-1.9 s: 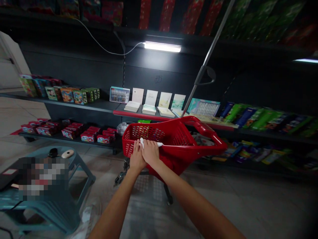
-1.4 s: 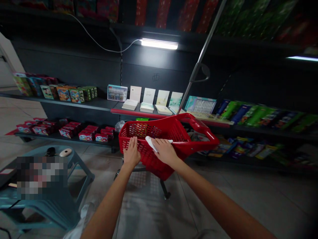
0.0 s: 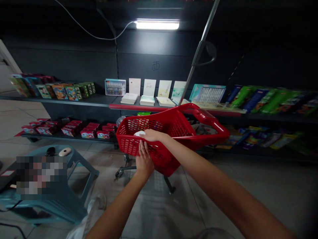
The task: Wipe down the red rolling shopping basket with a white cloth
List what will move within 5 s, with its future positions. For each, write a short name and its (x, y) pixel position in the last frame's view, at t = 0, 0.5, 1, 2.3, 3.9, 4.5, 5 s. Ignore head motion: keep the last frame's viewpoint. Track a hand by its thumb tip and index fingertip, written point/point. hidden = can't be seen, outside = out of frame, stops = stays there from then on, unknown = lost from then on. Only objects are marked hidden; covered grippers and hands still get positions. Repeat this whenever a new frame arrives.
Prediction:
white cloth: (142, 134) (163, 134) (128, 133) (135, 141) hidden (152, 156) hidden
left hand: (150, 158)/(145, 142) (152, 159)/(146, 142) (154, 161)/(151, 147) unknown
right hand: (139, 135)/(143, 137) (162, 136)/(165, 137) (127, 133)/(131, 135) (132, 155)/(131, 142) unknown

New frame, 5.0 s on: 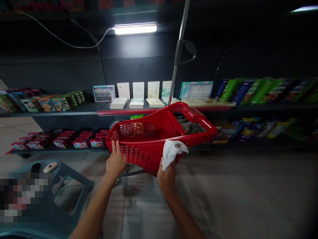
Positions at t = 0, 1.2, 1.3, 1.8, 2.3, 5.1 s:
white cloth: hidden hidden (182, 140) (188, 146) (188, 145) (171, 136)
left hand: (125, 154)/(118, 141) (125, 153)/(117, 141) (125, 153)/(118, 140) (125, 153)/(117, 141) (128, 151)/(121, 140) (143, 143)/(143, 149)

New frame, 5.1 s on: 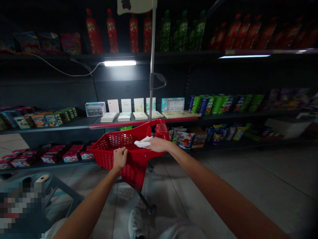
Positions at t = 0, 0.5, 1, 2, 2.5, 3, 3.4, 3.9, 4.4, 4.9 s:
red rolling shopping basket: (129, 149) (132, 147) (130, 147) (127, 150) (125, 155) (120, 156) (120, 156) (110, 161) (103, 163) (104, 164)
white cloth: (144, 142) (142, 143) (140, 143) (132, 155) (137, 153) (138, 145) (147, 141) (135, 148) (131, 151) (136, 158)
left hand: (127, 149)/(127, 155) (129, 146)/(127, 153) (128, 147)/(127, 152) (120, 148)/(117, 154) (112, 151)/(108, 155) (106, 152)/(103, 155) (101, 153)/(98, 156) (88, 152)/(94, 153) (101, 166)/(96, 178) (85, 167)/(81, 178)

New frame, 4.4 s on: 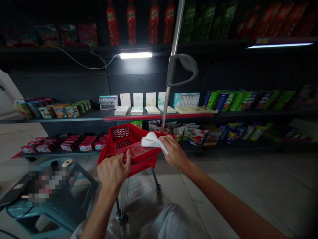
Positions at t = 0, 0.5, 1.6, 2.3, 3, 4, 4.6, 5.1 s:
red rolling shopping basket: (129, 150) (129, 151) (123, 151) (116, 152) (113, 149) (133, 150) (134, 147) (134, 143)
white cloth: (154, 141) (159, 148) (157, 117) (134, 128) (132, 143) (143, 145) (153, 145) (150, 142)
left hand: (128, 153)/(123, 163) (113, 152)/(109, 162) (87, 146)/(92, 150) (77, 153)/(80, 146) (134, 154)/(133, 161) (92, 141)/(95, 148) (107, 141)/(108, 142) (129, 140)/(121, 142)
right hand: (162, 146)/(155, 142) (171, 152)/(160, 144) (166, 115)/(160, 111) (140, 124)/(137, 118) (138, 146)/(136, 144) (147, 148)/(145, 146) (157, 145)/(154, 146) (152, 143)/(152, 144)

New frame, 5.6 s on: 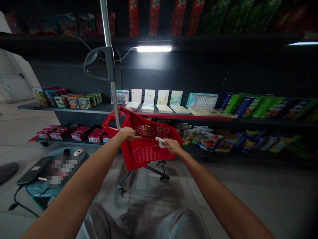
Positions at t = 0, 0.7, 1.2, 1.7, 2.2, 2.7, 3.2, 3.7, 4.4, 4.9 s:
white cloth: (161, 142) (160, 141) (159, 141) (160, 140) (160, 138) (142, 136) (172, 142) (172, 143) (150, 140) (162, 143)
left hand: (142, 139)/(133, 138) (141, 140)/(135, 137) (141, 138)/(135, 136) (142, 140)/(137, 136) (136, 143)/(136, 136) (138, 143)/(135, 137) (138, 142)/(134, 137) (136, 143)/(132, 138) (136, 143)/(131, 138) (138, 144)/(133, 137)
right hand: (163, 142)/(162, 143) (161, 142)/(159, 144) (160, 143)/(156, 141) (162, 142)/(158, 141) (159, 137)/(159, 139) (145, 139)/(144, 139) (175, 142)/(172, 142) (173, 146)/(170, 144) (144, 148)/(147, 137) (162, 148)/(162, 141)

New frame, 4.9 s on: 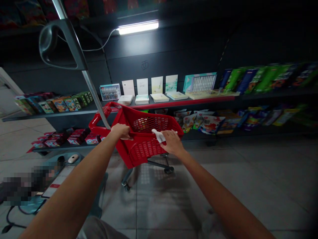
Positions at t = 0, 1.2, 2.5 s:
white cloth: (160, 135) (134, 129) hidden
left hand: (134, 141)/(127, 135) (135, 141)/(128, 134) (146, 138)/(138, 132)
right hand: (161, 141)/(160, 133) (135, 128)/(139, 134) unknown

